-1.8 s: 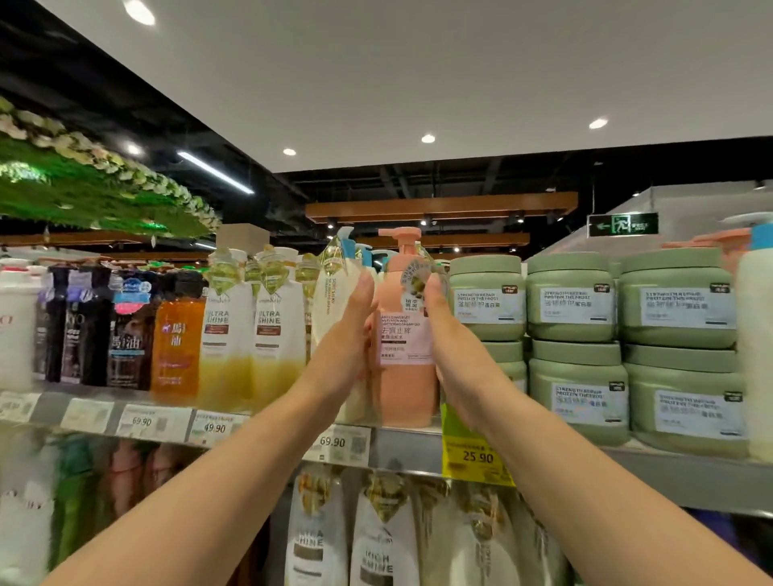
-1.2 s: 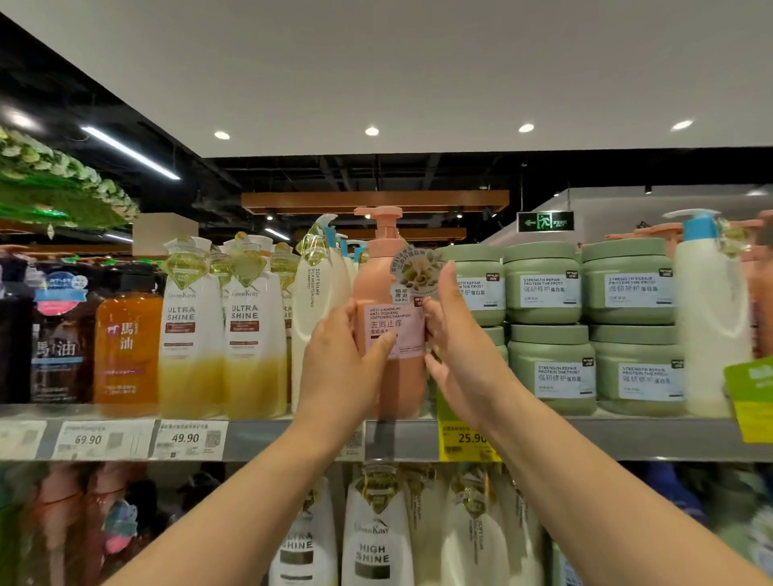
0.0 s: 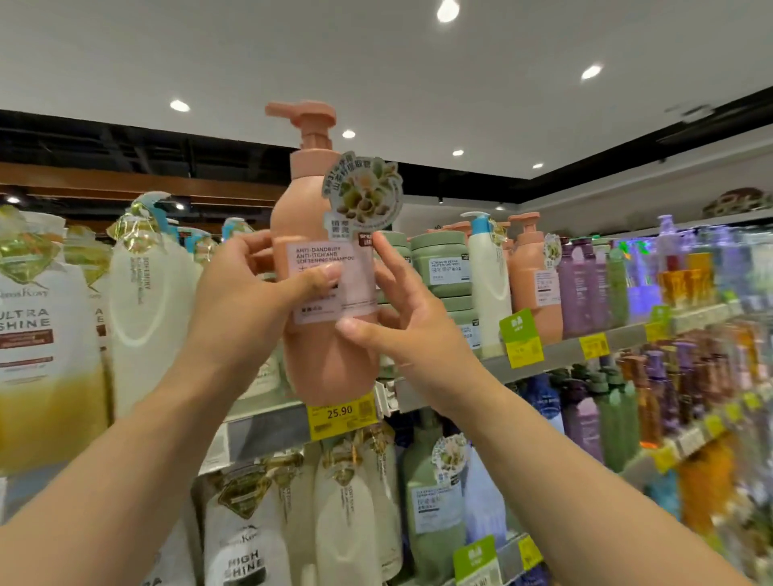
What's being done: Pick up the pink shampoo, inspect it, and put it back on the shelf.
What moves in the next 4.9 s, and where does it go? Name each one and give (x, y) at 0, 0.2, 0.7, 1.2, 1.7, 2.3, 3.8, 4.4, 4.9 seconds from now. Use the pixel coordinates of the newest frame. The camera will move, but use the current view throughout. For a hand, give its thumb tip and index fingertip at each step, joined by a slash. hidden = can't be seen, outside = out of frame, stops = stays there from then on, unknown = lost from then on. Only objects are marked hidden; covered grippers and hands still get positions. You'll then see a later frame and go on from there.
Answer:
pink shampoo pump bottle: (326, 278) (421, 291) (573, 281) (601, 275) (581, 280) (557, 255) (354, 283) (375, 303) (427, 285)
cream pump bottle with blue collar: (489, 290) (489, 290) (489, 290) (506, 294) (519, 284) (516, 229) (255, 294) (251, 318) (245, 311)
left hand: (340, 275)/(292, 237) (440, 283)/(388, 250) (585, 244)/(536, 241) (513, 258)/(495, 264) (536, 257)/(508, 244) (534, 189)/(488, 167) (295, 242)/(251, 220) (276, 261)/(244, 274) (411, 193)/(378, 200)
right hand: (339, 325)/(368, 233) (429, 327)/(462, 239) (589, 298)/(570, 239) (625, 287)/(613, 237) (598, 291)/(591, 241) (577, 271)/(558, 220) (356, 310)/(370, 219) (376, 327)/(403, 249) (441, 303)/(449, 237)

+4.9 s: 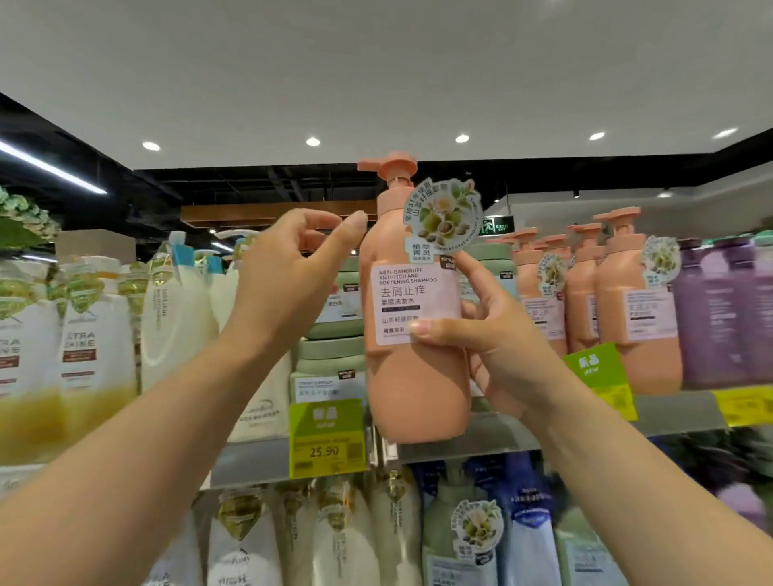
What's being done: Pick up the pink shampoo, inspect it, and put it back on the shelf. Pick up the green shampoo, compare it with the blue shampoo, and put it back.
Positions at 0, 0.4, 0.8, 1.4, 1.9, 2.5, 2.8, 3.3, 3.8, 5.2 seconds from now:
pink shampoo pump bottle: (413, 317) (564, 272) (579, 246) (561, 291) (557, 313) (567, 315) (564, 321) stops
left hand: (357, 212)/(345, 221) (585, 224)/(557, 220) (597, 217)/(576, 199) (581, 259)/(560, 244) (572, 279)/(556, 281) (572, 283)/(563, 280) (551, 301)/(532, 290) (349, 389)/(345, 381) (293, 573)/(299, 545) (455, 569)/(422, 504)
right hand: (413, 342)/(443, 257) (580, 299)/(584, 219) (594, 267)/(598, 194) (577, 305)/(568, 236) (564, 300)/(589, 283) (584, 277)/(583, 242) (576, 294)/(570, 262) (352, 409)/(349, 386) (364, 578)/(366, 555) (441, 534)/(468, 476)

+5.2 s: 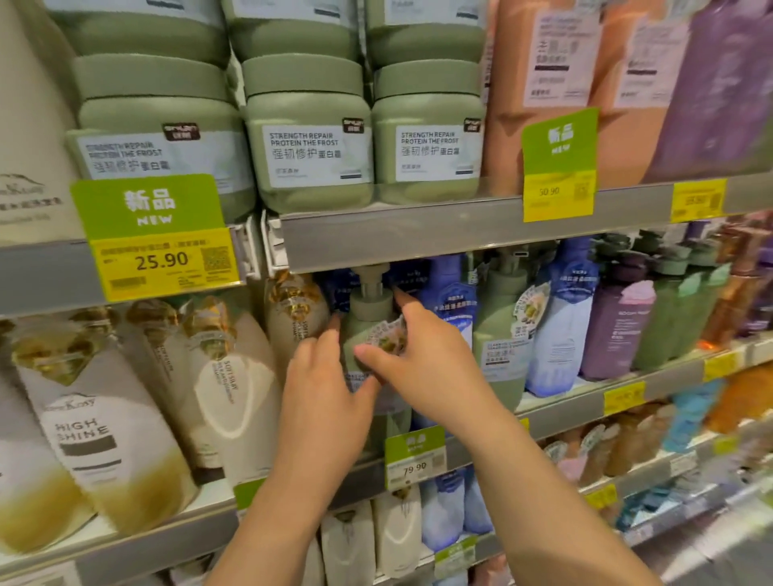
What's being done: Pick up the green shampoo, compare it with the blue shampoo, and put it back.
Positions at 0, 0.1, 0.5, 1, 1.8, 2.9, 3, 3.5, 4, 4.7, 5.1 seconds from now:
pale green shampoo bottle with round tag: (373, 362) (373, 361) (374, 369) (477, 393) (727, 381) (725, 348) (726, 346) (689, 335) (633, 317) (606, 327) (577, 324)
blue shampoo pump bottle: (563, 320) (563, 320) (563, 320) (563, 320) (563, 320) (587, 320) (591, 325) (622, 349) (440, 362) (385, 365) (379, 371)
left hand: (369, 377)/(333, 321) (370, 382)/(336, 324) (364, 414)/(344, 333) (458, 435)/(437, 338) (670, 338)/(584, 296) (623, 339)/(578, 300) (627, 348)/(587, 305) (690, 372)/(599, 305) (499, 376)/(425, 320) (431, 377)/(376, 339) (425, 381)/(376, 352)
right hand: (354, 348)/(388, 289) (349, 357)/(383, 309) (345, 408)/(363, 327) (452, 427)/(470, 335) (735, 363)/(708, 310) (728, 333)/(704, 288) (730, 334)/(703, 286) (700, 331)/(671, 275) (634, 329)/(630, 270) (600, 343)/(606, 273) (574, 318)/(571, 276)

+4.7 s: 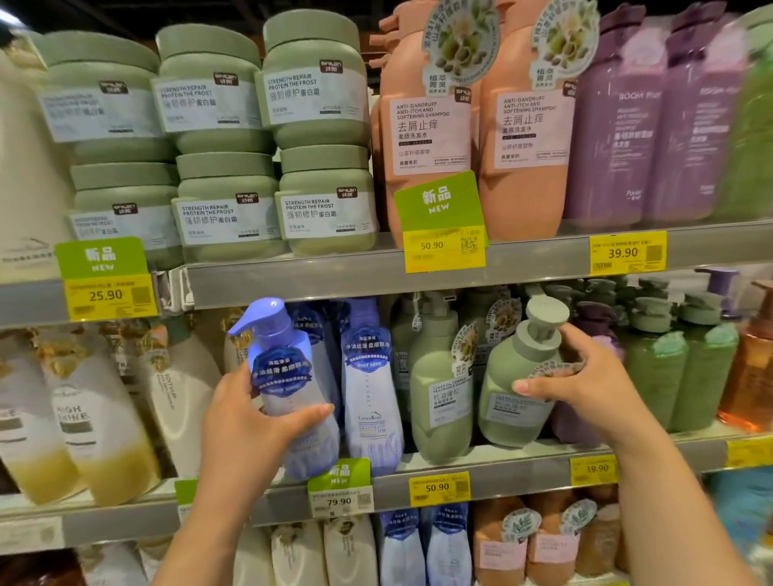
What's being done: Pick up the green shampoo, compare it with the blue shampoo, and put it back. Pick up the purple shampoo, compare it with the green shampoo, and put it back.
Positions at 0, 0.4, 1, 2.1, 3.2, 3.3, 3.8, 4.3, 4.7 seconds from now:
blue shampoo pump bottle: (292, 393) (287, 398) (297, 397) (317, 380) stops
purple Room Plus shampoo bottle: (577, 405) (577, 405) (577, 405) (577, 405) (605, 371) (610, 368) (695, 375) outside outside
left hand: (329, 409)/(286, 368) (326, 413)/(284, 380) (334, 420)/(295, 370) (451, 386)/(409, 346) (450, 368)/(410, 320) (449, 373)/(410, 321) (565, 392)/(549, 368) (691, 407)/(649, 321) outside/(761, 192)
right hand: (511, 398)/(528, 324) (499, 369)/(515, 325) (500, 352)/(521, 314) (584, 360)/(589, 349) (565, 352)/(606, 341) (560, 358)/(609, 344) (579, 382)/(621, 342) (712, 387)/(693, 304) outside

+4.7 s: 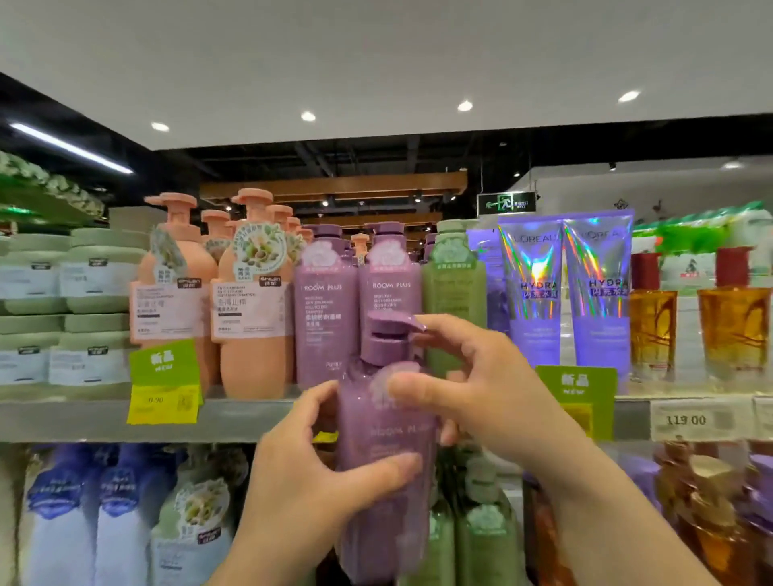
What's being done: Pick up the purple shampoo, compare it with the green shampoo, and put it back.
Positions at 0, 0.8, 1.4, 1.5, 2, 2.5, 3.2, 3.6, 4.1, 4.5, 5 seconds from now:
purple Room Plus shampoo bottle: (385, 457) (375, 316) (329, 350) (318, 360) (266, 427) (259, 441) (294, 443) (327, 388) (471, 270) (468, 292) (455, 311)
translucent green shampoo bottle: (453, 290) (460, 316) (463, 318) (505, 293) (359, 538) (343, 563) outside (351, 550) stops
left hand: (417, 489)/(362, 384) (391, 298)/(366, 271) (339, 330)/(328, 310) (328, 342)/(319, 323) (276, 431)/(264, 381) (264, 449)/(250, 402) (300, 447)/(287, 404) (332, 391)/(320, 354) (496, 290)/(428, 237) (485, 297)/(445, 283) (439, 307)/(419, 306)
right hand: (384, 392)/(385, 331) (423, 288)/(472, 237) (420, 330)/(484, 261) (645, 327)/(682, 257) (343, 576)/(369, 460) (312, 581)/(352, 491) (354, 542)/(376, 506) (409, 485)/(419, 445) (460, 319)/(503, 241) (455, 334)/(500, 266) (443, 334)/(467, 302)

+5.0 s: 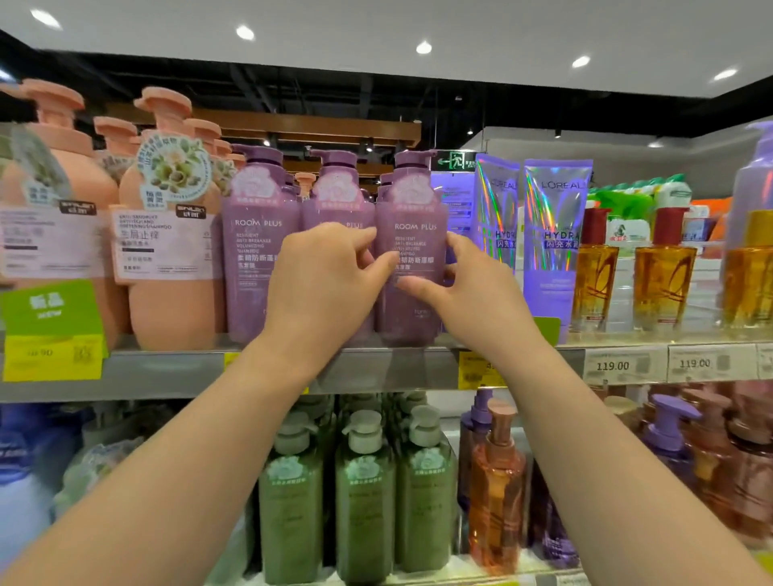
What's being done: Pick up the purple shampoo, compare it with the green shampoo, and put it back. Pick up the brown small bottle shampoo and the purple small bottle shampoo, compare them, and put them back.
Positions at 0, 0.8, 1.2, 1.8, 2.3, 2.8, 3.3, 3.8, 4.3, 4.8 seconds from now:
pale green shampoo bottle with round tag: (152, 575) (152, 575) (161, 507) (154, 503) (161, 512) (169, 464) (169, 464) hidden hidden hidden
left hand: (395, 248)/(372, 247) (200, 480)/(161, 433) (221, 458)/(182, 476) (215, 468)/(180, 459) (219, 461)/(180, 435) (279, 474)/(268, 455) (529, 480)/(493, 443) (530, 486)/(484, 469) (527, 483)/(488, 473) (529, 486)/(482, 467)
right hand: (396, 279)/(423, 247) (287, 487)/(289, 469) (215, 485)/(232, 432) (216, 482)/(234, 434) (232, 505)/(239, 433) (337, 505)/(317, 481) (594, 492)/(590, 484) (608, 469)/(626, 421) (602, 478)/(612, 433) (603, 468)/(624, 422)

